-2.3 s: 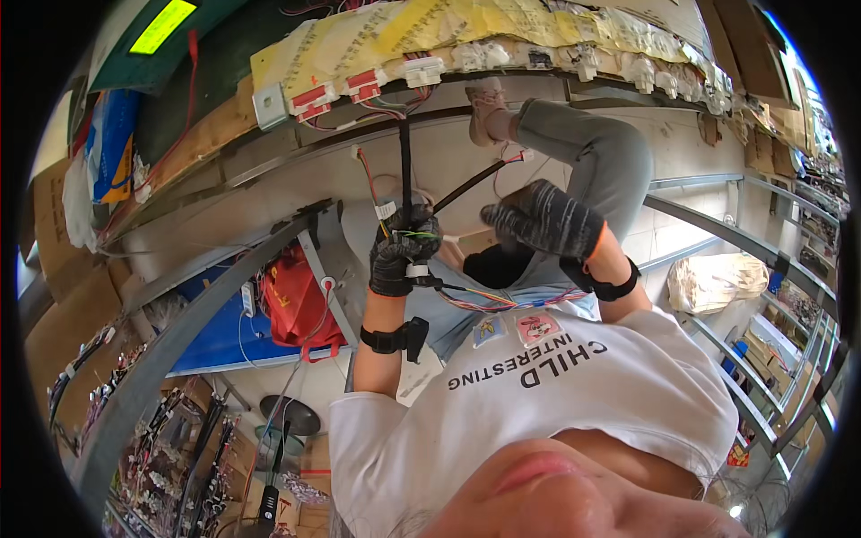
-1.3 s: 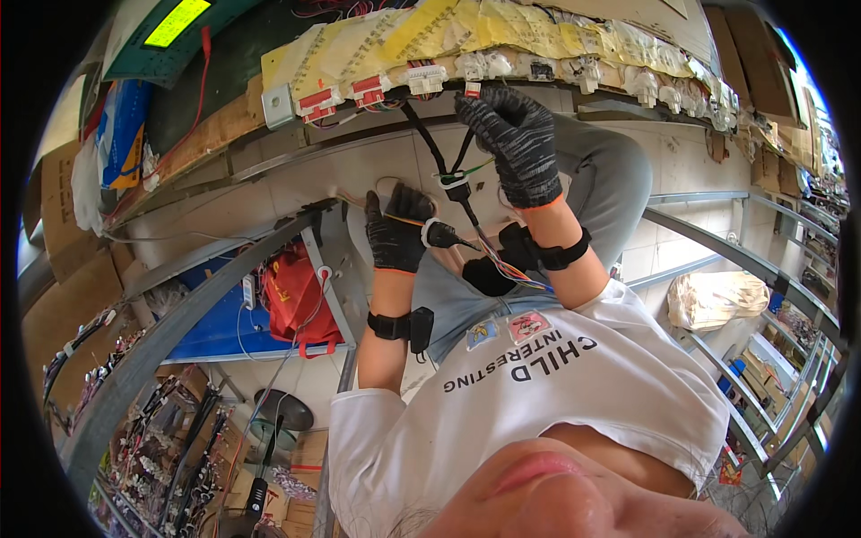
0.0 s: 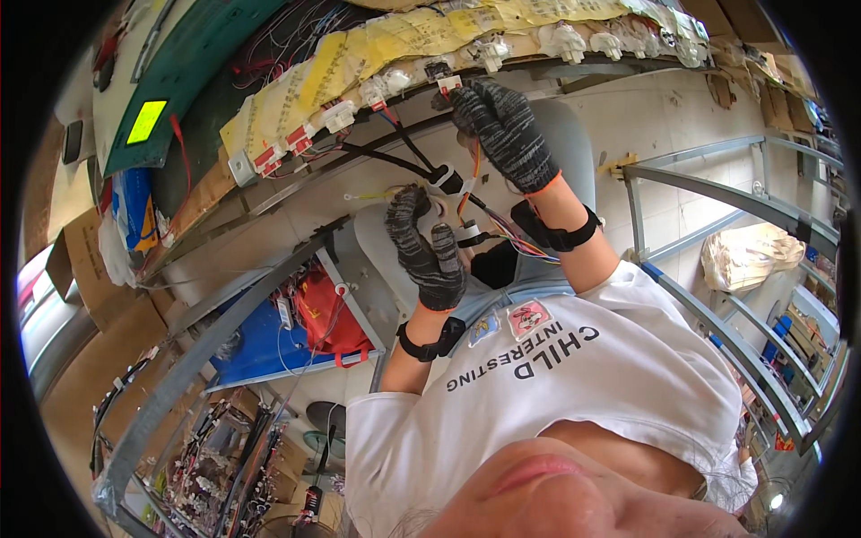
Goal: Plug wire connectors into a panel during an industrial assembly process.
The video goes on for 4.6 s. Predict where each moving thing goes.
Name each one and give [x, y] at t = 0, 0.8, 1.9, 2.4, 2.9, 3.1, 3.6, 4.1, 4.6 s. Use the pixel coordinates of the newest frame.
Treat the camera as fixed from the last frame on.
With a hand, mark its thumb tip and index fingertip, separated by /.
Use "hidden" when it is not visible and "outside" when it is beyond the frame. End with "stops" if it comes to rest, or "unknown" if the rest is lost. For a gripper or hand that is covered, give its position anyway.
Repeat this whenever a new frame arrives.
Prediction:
multicolored wire harness with white connectors: [471, 222] [493, 224] [487, 218] [490, 209] [524, 214] [548, 284] [569, 224] [571, 194] [571, 173]
left hand: [440, 227]/[411, 197] [544, 282]/[553, 265] [483, 233]/[482, 222] [493, 225]/[493, 216] [456, 253]/[437, 234] [521, 255]/[502, 225] [584, 211]/[578, 162] [543, 142]/[517, 131] [529, 125]/[512, 97]
right hand: [460, 99]/[447, 103] [617, 228]/[634, 241] [505, 103]/[487, 89] [505, 87]/[498, 78] [644, 195]/[631, 191] [593, 255]/[573, 240] [623, 161]/[631, 154] [617, 103]/[618, 80] [606, 79]/[609, 64]

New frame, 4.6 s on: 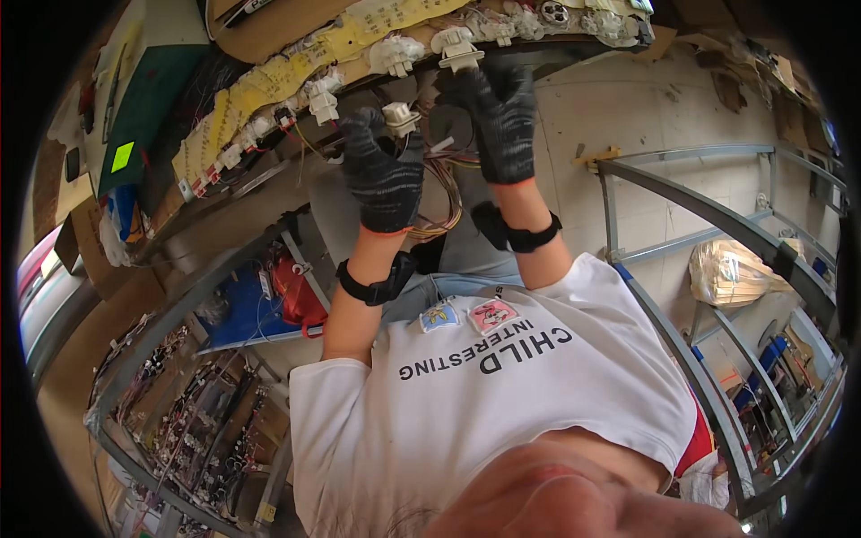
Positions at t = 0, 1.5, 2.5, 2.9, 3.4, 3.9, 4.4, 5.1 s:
multicolored wire harness with white connectors: [433, 182] [378, 194] [381, 166] [382, 162] [385, 161] [394, 156] [477, 233] [492, 218]
left hand: [404, 133]/[372, 113] [477, 191]/[454, 182] [501, 146]/[490, 137] [505, 144]/[497, 126] [496, 139]/[497, 126] [497, 151]/[515, 139] [656, 168]/[626, 157] [619, 210]/[625, 200]
right hand: [472, 76]/[487, 57] [524, 189]/[536, 178] [503, 81]/[508, 67] [515, 78]/[529, 65] [513, 79]/[521, 65] [591, 133]/[536, 115] [546, 162]/[540, 141] [620, 221]/[556, 197]

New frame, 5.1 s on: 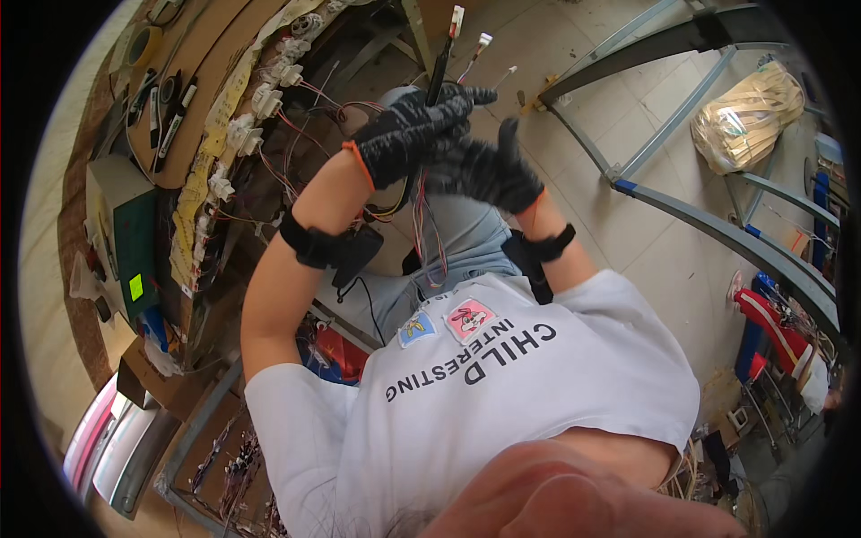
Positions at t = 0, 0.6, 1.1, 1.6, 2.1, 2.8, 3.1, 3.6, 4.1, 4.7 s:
multicolored wire harness with white connectors: [370, 195] [346, 185] [337, 155] [335, 153] [337, 147] [333, 145] [337, 146] [336, 141] [334, 141] [317, 149]
left hand: [471, 109]/[487, 98] [419, 105]/[427, 107] [432, 117]/[439, 112] [417, 115]/[428, 116] [410, 102]/[424, 101] [382, 107]/[380, 94] [393, 108]/[392, 98] [409, 86]/[391, 66] [389, 97]/[384, 93] [345, 111]/[349, 101]
right hand: [507, 121]/[429, 143] outside outside outside/[414, 1] [384, 43]/[370, 27] [393, 13]/[388, 14] [389, 19]/[383, 3] [375, 21]/[370, 21] [376, 24]/[372, 25] [387, 33]/[396, 19]

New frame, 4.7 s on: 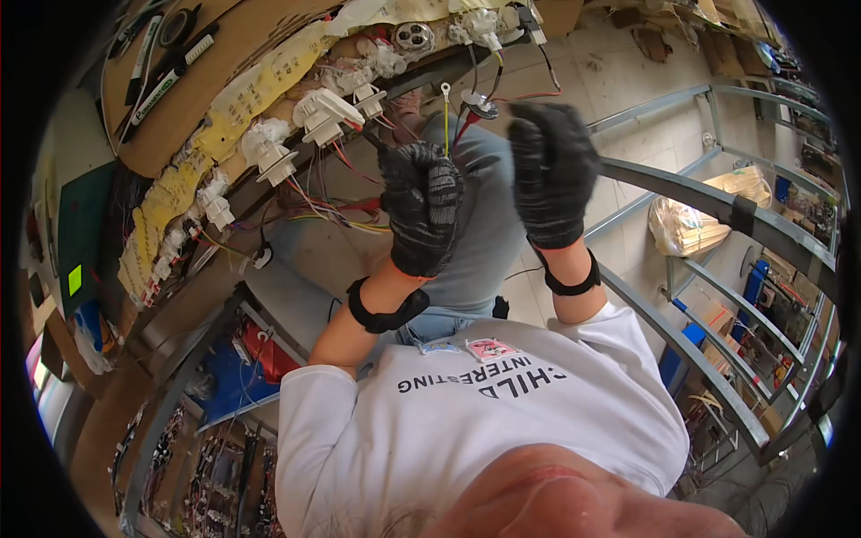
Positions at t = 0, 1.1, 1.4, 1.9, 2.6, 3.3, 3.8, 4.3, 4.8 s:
multicolored wire harness with white connectors: [366, 206] [367, 231] [370, 230] [376, 225] [382, 208] [372, 202] [353, 221] [354, 222] [344, 216]
left hand: [412, 172]/[424, 165] [478, 164]/[480, 117] [471, 162]/[478, 141] [481, 157]/[489, 135] [438, 224]/[434, 194] [256, 227]/[252, 214] [219, 232]/[215, 230] [213, 229]/[210, 231] [217, 263]/[214, 264]
right hand: [514, 120]/[526, 104] [452, 51]/[444, 22] [444, 51]/[424, 22] [465, 48]/[462, 31] [455, 41]/[450, 4] [491, 29]/outside [488, 28]/outside [487, 36]/outside [487, 37]/outside

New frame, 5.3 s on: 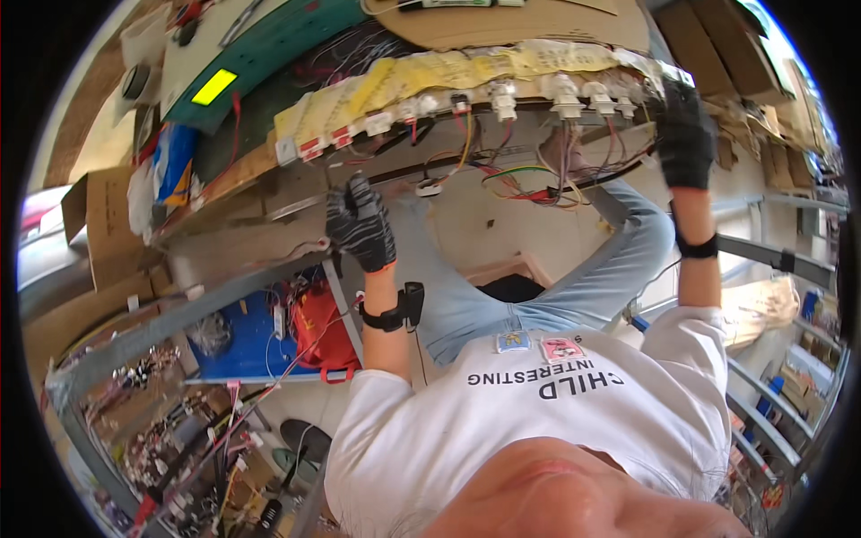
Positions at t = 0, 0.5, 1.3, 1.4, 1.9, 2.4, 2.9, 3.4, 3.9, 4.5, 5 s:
left hand: [359, 182]/[365, 188] [379, 198]/[384, 197] [356, 178]/[356, 172] [353, 174]/[353, 167] [351, 171]/[355, 168] [360, 160]/[365, 157] [360, 150]/[365, 147] [361, 149]/[362, 146] [325, 162]/[329, 157] stops
right hand: [657, 111]/[655, 93] [521, 156]/[531, 157] [548, 130]/[559, 136] [549, 131]/[559, 136] [550, 132]/[555, 137] [547, 132]/[555, 135] [548, 132]/[559, 138] [549, 128]/[561, 136] [549, 130]/[561, 135] [550, 129]/[563, 136] [541, 136]/[549, 140]

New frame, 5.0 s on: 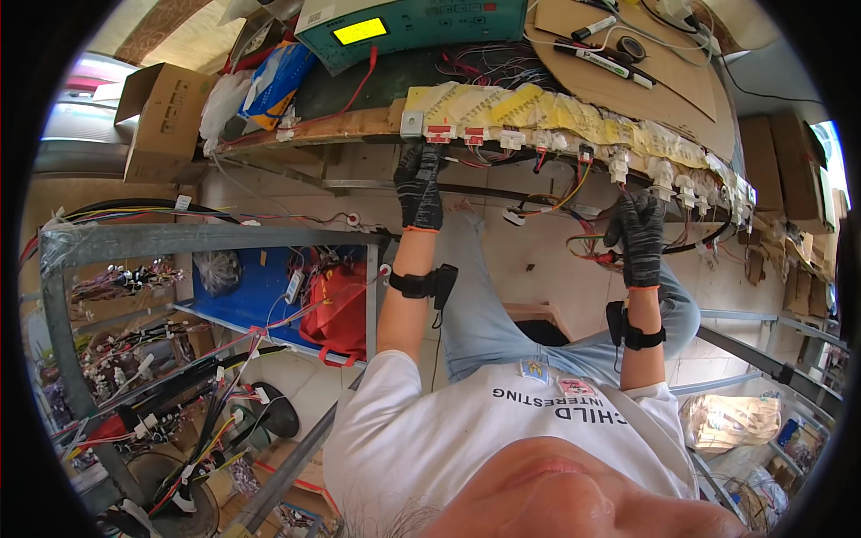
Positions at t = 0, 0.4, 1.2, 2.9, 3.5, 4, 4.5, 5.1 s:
white marker pen with green lettering: [605, 63] [605, 63] [605, 63] [605, 63] [605, 63] [605, 63] [601, 49] [645, 147]
left hand: [430, 149]/[434, 146] [430, 149]/[438, 150] [436, 152]/[444, 151] [439, 147]/[446, 146] [439, 147]/[441, 145] [554, 57]/[564, 46] [567, 52]/[577, 45] [562, 229]/[561, 213]
right hand: [626, 201]/[632, 207] [525, 208]/[530, 186] [484, 154]/[483, 157] [495, 179]/[499, 170] [517, 156]/[507, 154] [702, 263]/[716, 242] [702, 228]/[702, 218] [616, 137]/[616, 138]

